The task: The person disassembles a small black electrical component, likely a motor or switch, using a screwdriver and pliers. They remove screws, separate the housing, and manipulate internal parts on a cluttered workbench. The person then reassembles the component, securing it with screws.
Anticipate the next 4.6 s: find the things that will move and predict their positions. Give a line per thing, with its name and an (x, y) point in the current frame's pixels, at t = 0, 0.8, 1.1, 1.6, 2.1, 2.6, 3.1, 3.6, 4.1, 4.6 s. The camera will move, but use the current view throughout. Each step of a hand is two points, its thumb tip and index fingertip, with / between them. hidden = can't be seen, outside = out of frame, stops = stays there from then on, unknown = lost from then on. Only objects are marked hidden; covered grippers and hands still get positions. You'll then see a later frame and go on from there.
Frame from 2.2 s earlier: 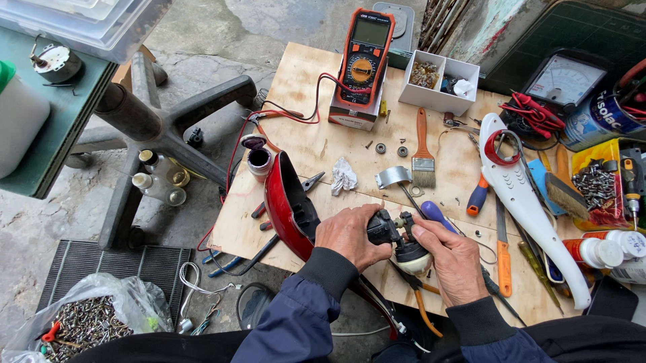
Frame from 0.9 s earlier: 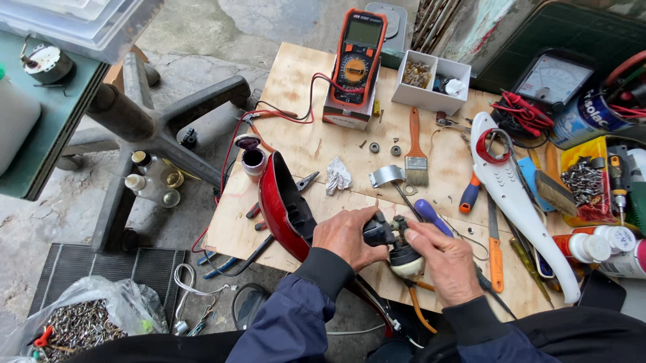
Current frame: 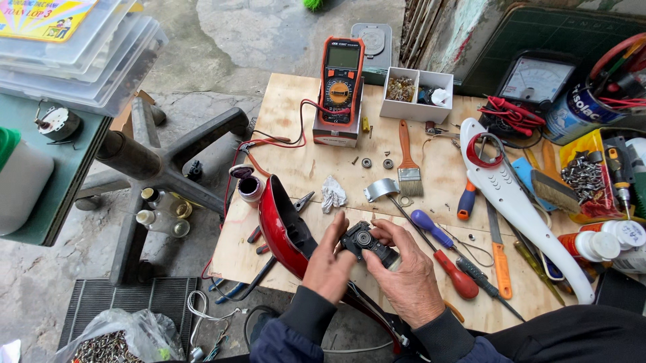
black motor assembly with cream cap: (368, 246) (368, 251) (368, 250) (367, 254) (368, 254) (367, 254) (367, 255) (354, 252) (366, 258) (366, 259)
red-handled screwdriver: (444, 262) (444, 262) (444, 262) (444, 262) (439, 257) (434, 256) (395, 217) (372, 226) (376, 222) (376, 228)
left hand: (355, 253)/(341, 210) (355, 241)/(359, 230) (355, 240)/(360, 230) (381, 281)/(351, 230) (395, 283)/(352, 229) (386, 264)/(356, 230) (364, 252)/(354, 232) (369, 258)/(340, 230) (394, 284)/(345, 237) (391, 279)/(347, 239)
right hand: (368, 254)/(374, 222) (365, 240)/(365, 230) (365, 242)/(364, 231) (367, 240)/(366, 233) (450, 249)/(449, 249) (434, 263)/(441, 265) (387, 228)/(394, 209) (369, 236)/(375, 218) (373, 231)/(379, 213) (372, 237)/(378, 218)

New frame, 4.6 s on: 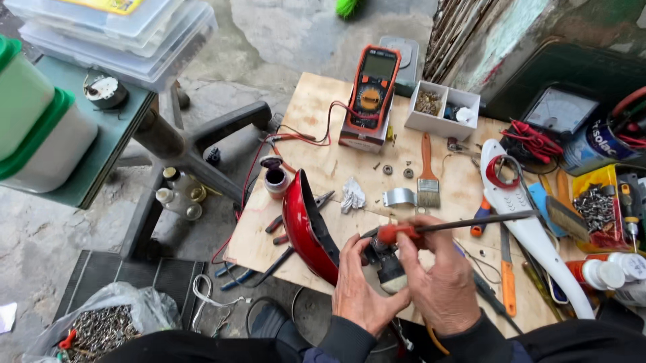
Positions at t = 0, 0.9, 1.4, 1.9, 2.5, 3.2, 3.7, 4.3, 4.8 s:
red-handled screwdriver: (418, 230) (418, 229) (476, 241) (445, 260) (468, 244) (448, 269) (465, 292) stops
small metal retaining ring plate: (422, 210) (422, 210) (422, 210) (422, 210) (422, 210) (422, 210) (422, 210) (424, 210) (453, 213)
right hand: (402, 240)/(409, 223) (396, 237)/(403, 219) (464, 242)/(464, 244) (436, 265)/(449, 265) (456, 252)/(466, 250) (442, 280)/(452, 271) (436, 219)/(434, 220) (422, 216)/(433, 212) (459, 216)/(456, 213)

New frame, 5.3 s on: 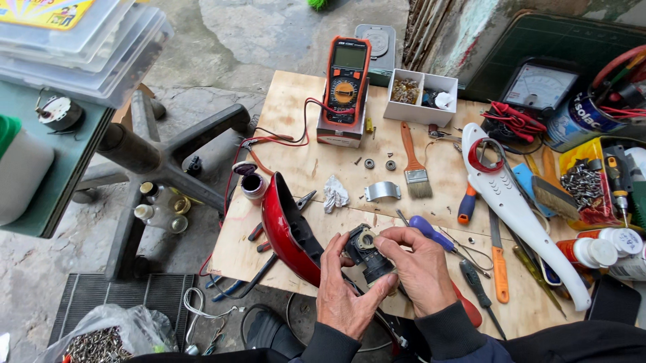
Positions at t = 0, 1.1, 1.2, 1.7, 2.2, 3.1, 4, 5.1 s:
small metal retaining ring plate: (366, 239) (366, 243) (365, 243) (367, 242) (403, 228) (403, 238) (396, 233) (392, 230)
left hand: (391, 279)/(346, 234) (352, 251)/(356, 238) (352, 252)/(356, 239) (353, 253)/(355, 240) (359, 255)/(353, 235) (392, 280)/(359, 233) (374, 247)/(365, 233) (352, 239)/(347, 226)
right hand: (379, 240)/(378, 241) (384, 259)/(381, 253) (380, 259)/(379, 253) (373, 252)/(373, 241) (411, 241)/(414, 240) (410, 248)/(413, 231) (403, 243)/(406, 227) (407, 236)/(408, 227)

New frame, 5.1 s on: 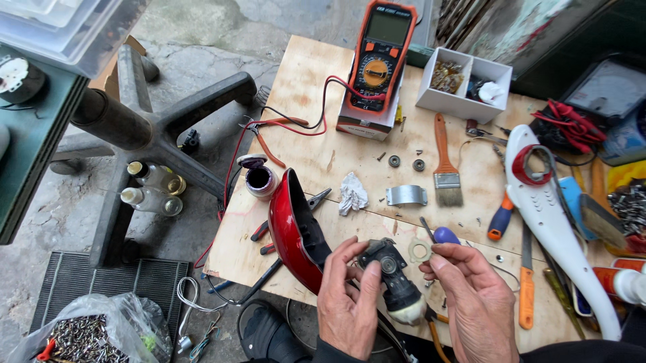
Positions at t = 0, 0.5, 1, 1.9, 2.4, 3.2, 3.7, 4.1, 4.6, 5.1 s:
small metal retaining ring plate: (419, 251) (407, 299) (405, 306) (416, 311) (395, 292) (439, 263) (447, 271) (384, 333) (375, 325) (373, 324)
glossy red plastic housing: (297, 232) (297, 232) (297, 232) (297, 232) (297, 232) (297, 232) (309, 244) (303, 243) stops
left hand: (375, 265)/(368, 245) (396, 296)/(398, 275) (393, 301)/(392, 290) (409, 320)/(411, 302) (388, 302)/(380, 292) (359, 287)/(353, 267) (318, 268)/(265, 239) (310, 268)/(263, 238) (303, 274)/(268, 235) (304, 279)/(281, 236)
right hand: (436, 260)/(437, 248) (426, 309)/(420, 296) (420, 320)/(413, 292) (433, 310)/(420, 294) (426, 300)/(406, 286) (454, 269)/(447, 259) (463, 281)/(458, 266) (392, 329)/(390, 327) (384, 322)/(382, 320) (382, 325)/(380, 320)

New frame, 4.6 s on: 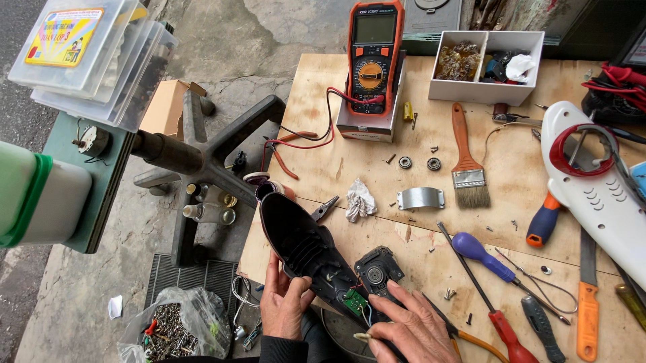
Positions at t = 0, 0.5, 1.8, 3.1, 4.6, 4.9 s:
black motor assembly with cream cap: (381, 279) (381, 279) (381, 279) (385, 290) (408, 277) (408, 274)
small metal retaining ring plate: (361, 337) (364, 336) (425, 301) (337, 298) hidden hidden
left hand: (307, 281)/(281, 244) (305, 286)/(290, 245) (346, 325)/(352, 293) (326, 299)/(338, 280) (393, 290)/(368, 254) (394, 293)/(367, 256)
right hand: (373, 335)/(369, 332) (374, 337)/(371, 332) (436, 311)/(444, 293) (381, 329)/(407, 288) (408, 321)/(425, 280) (413, 315)/(427, 271)

